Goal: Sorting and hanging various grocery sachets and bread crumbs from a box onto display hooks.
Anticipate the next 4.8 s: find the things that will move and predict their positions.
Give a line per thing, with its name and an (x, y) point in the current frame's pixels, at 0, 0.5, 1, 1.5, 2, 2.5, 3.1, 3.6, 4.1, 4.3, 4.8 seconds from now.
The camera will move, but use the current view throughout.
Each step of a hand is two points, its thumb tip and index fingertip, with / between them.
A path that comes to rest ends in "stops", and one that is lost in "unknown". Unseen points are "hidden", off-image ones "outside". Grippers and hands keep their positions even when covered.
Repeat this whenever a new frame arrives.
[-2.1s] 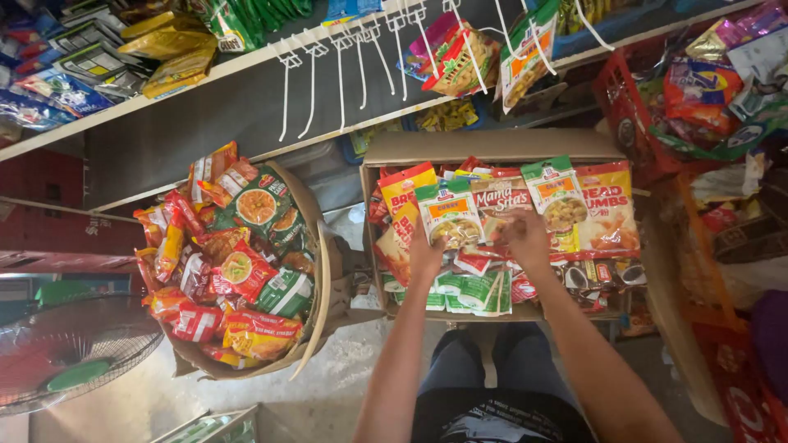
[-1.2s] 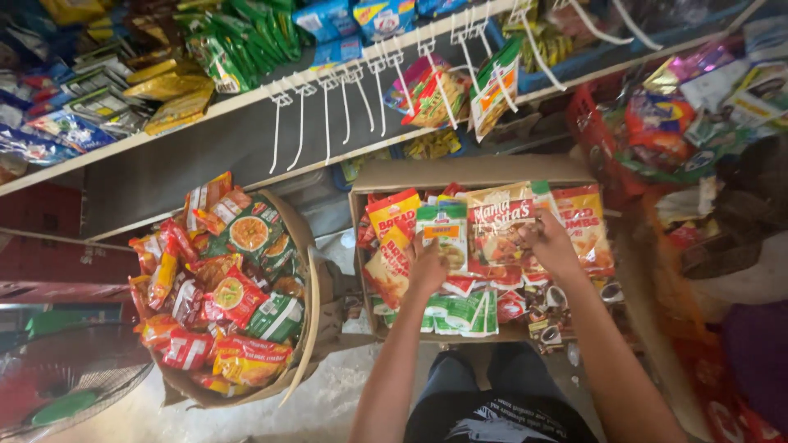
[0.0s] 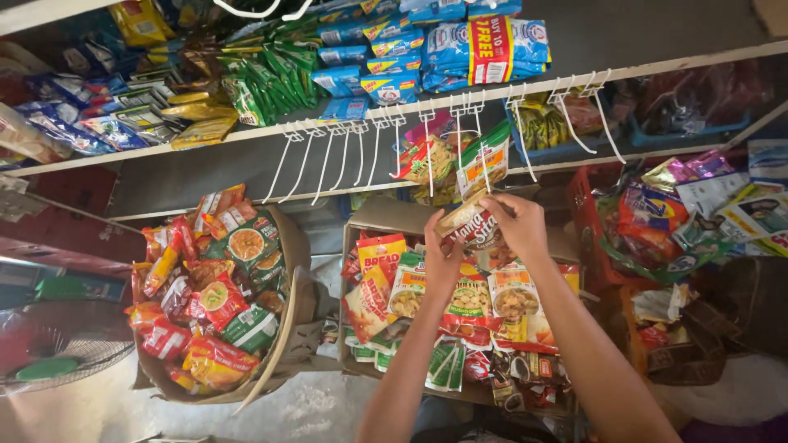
Mama Sita's mix packet: (472, 225) (472, 220) (473, 206) (471, 183) (485, 172) (485, 172) (485, 172) (485, 172) hidden hidden hidden
green McCormick curry packet: (409, 290) (409, 290) (409, 290) (409, 290) (419, 284) (418, 301) (473, 239) (495, 202) (498, 185) (478, 178) (478, 178)
left hand: (462, 238)/(442, 210) (463, 229)/(444, 203) (464, 219)/(447, 192) (457, 220)/(441, 185) (412, 303)/(399, 276) (407, 319)/(382, 286) (440, 259)/(434, 235) (475, 228)/(455, 193) (488, 223)/(455, 188) (485, 258)/(465, 222) (496, 317)/(497, 297)
right hand: (484, 203)/(490, 198) (487, 196)/(491, 191) (486, 181)/(490, 179) (489, 165)/(498, 145) (447, 279)/(448, 269) (426, 309)/(431, 306) (488, 255)/(493, 244) (516, 213)/(519, 202) (529, 207)/(530, 197) (531, 243)/(529, 241) (508, 309)/(508, 298)

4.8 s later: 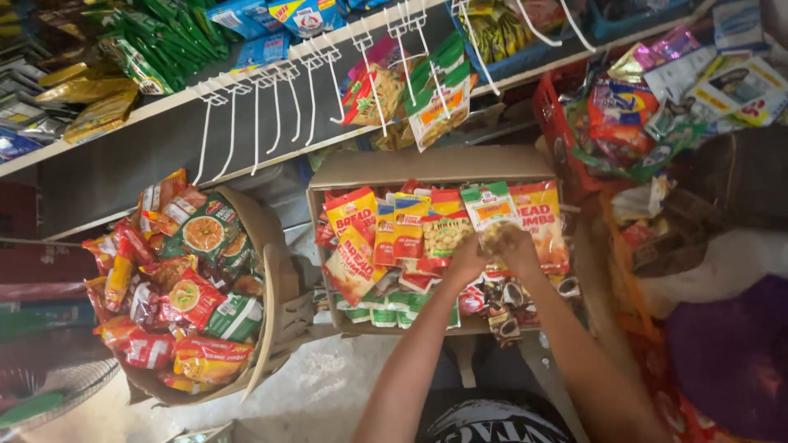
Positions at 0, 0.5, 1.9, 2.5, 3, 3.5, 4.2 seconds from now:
green McCormick seasoning packet: (492, 217) (467, 225) (462, 119) (443, 121) stops
red Jolly mushroom pouch: (445, 235) (445, 235) (445, 235) (457, 233) (449, 251) (396, 224) (380, 187)
left hand: (488, 252)/(485, 231) (448, 259)/(449, 253) (441, 166)/(439, 142) (437, 222)/(434, 204) (442, 268)/(428, 242) (386, 232)/(366, 210) (370, 206)/(353, 180)
right hand: (498, 240)/(496, 229) (469, 265)/(468, 252) (490, 132)/(489, 121) (482, 200)/(476, 193) (454, 249)/(467, 239) (411, 213)/(414, 205) (396, 164)/(401, 158)

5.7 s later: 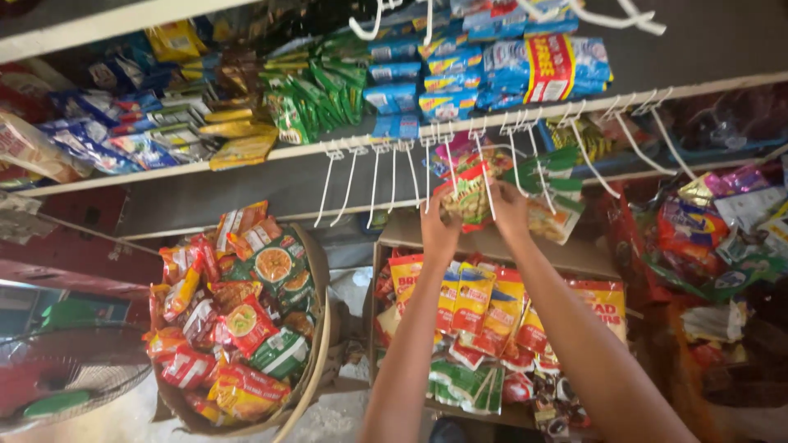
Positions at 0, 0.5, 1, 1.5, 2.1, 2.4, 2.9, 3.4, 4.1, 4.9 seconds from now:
yellow Mang Tomas sachet: (473, 299) (477, 293) (467, 300) (452, 311) (492, 303) (538, 281) (610, 235) (602, 227) (585, 229) (564, 212)
left hand: (454, 218)/(450, 188) (461, 324)/(458, 304) (468, 329)/(461, 321) (447, 335)/(447, 317) (491, 323)/(466, 285) (547, 304)/(541, 274) (626, 259)/(621, 222) (633, 248)/(624, 213) (620, 251)/(611, 218) (594, 243)/(586, 203)
right hand: (493, 182)/(490, 183) (484, 306)/(486, 301) (459, 338)/(460, 315) (451, 325)/(460, 313) (510, 307)/(498, 308) (557, 283)/(555, 277) (648, 232)/(661, 209) (641, 213)/(638, 203) (625, 212)/(623, 208) (609, 218)/(609, 196)

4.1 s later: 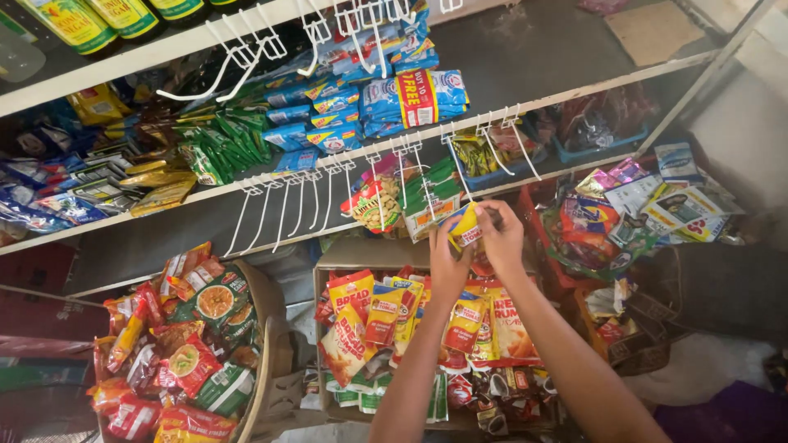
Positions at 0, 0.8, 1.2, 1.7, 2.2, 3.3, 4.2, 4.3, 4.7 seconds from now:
yellow Mang Tomas sachet: (465, 229) (455, 216) (452, 204) (452, 204) (452, 204) (452, 204) hidden hidden hidden
yellow Mang Tomas sachet: hidden hidden hidden (413, 325) (410, 343) (456, 242) (457, 230) (456, 230) (452, 222)
left hand: (473, 245)/(458, 217) (463, 241)/(449, 206) (432, 315)/(428, 297) (390, 384)/(388, 347) (402, 364)/(388, 342) (464, 275)/(431, 233) (469, 264)/(437, 223) (469, 260)/(436, 222) (457, 285)/(444, 250)
right hand: (479, 210)/(479, 207) (477, 217)/(470, 198) (432, 311)/(423, 298) (396, 371)/(392, 349) (411, 366)/(419, 351) (469, 226)/(465, 228) (467, 210)/(467, 213) (465, 209)/(466, 214) (463, 255)/(461, 259)

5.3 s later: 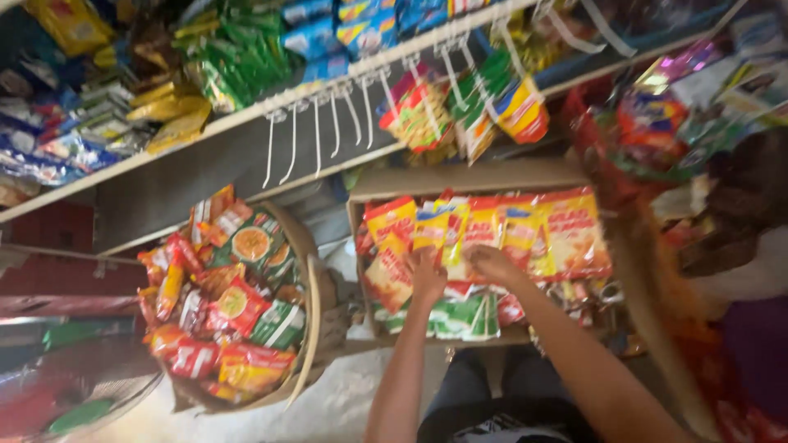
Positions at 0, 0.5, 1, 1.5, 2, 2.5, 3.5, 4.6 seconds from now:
yellow Mang Tomas sachet: (430, 233) (437, 245) (452, 248) (508, 194) (525, 148) (523, 145) (511, 116) (511, 116)
yellow Mang Tomas sachet: (520, 235) (520, 235) (520, 235) (520, 235) (520, 235) (520, 235) (520, 241) (497, 231)
left hand: (444, 267)/(429, 244) (439, 280)/(434, 262) (443, 269)/(435, 257) (522, 221)/(512, 205) (561, 171)/(548, 155) (564, 163)/(549, 147) (516, 253)/(514, 237) (494, 252)/(484, 236)
right hand: (466, 254)/(464, 258) (441, 267)/(448, 268) (458, 282)/(454, 276) (534, 180)/(525, 176) (564, 114)/(552, 116) (567, 109)/(552, 118) (533, 237)/(531, 233) (505, 237)/(502, 234)

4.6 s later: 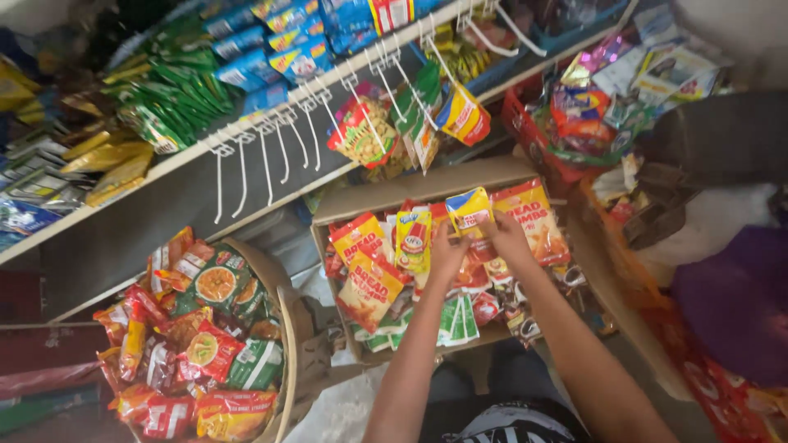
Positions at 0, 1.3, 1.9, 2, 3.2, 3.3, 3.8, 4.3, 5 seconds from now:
yellow Mang Tomas sachet: (472, 218) (481, 145) (478, 143) (479, 143) (473, 120) (473, 113) (474, 109) stops
yellow UFC ketchup sachet: (414, 239) (414, 239) (414, 239) (414, 239) (414, 239) (414, 239) (414, 239) (430, 222) (437, 237)
left hand: (472, 234)/(459, 221) (501, 149)/(482, 131) (504, 150)/(487, 134) (506, 149)/(488, 131) (493, 141)/(480, 106) (492, 130)/(481, 95) (492, 145)/(481, 113) (450, 247)/(443, 225) (445, 283)/(443, 262)
right hand: (479, 217)/(476, 216) (505, 101)/(502, 92) (505, 101)/(504, 91) (507, 100)/(505, 91) (505, 134)/(499, 91) (500, 132)/(496, 84) (508, 132)/(490, 107) (476, 231)/(461, 220) (452, 251)/(453, 252)

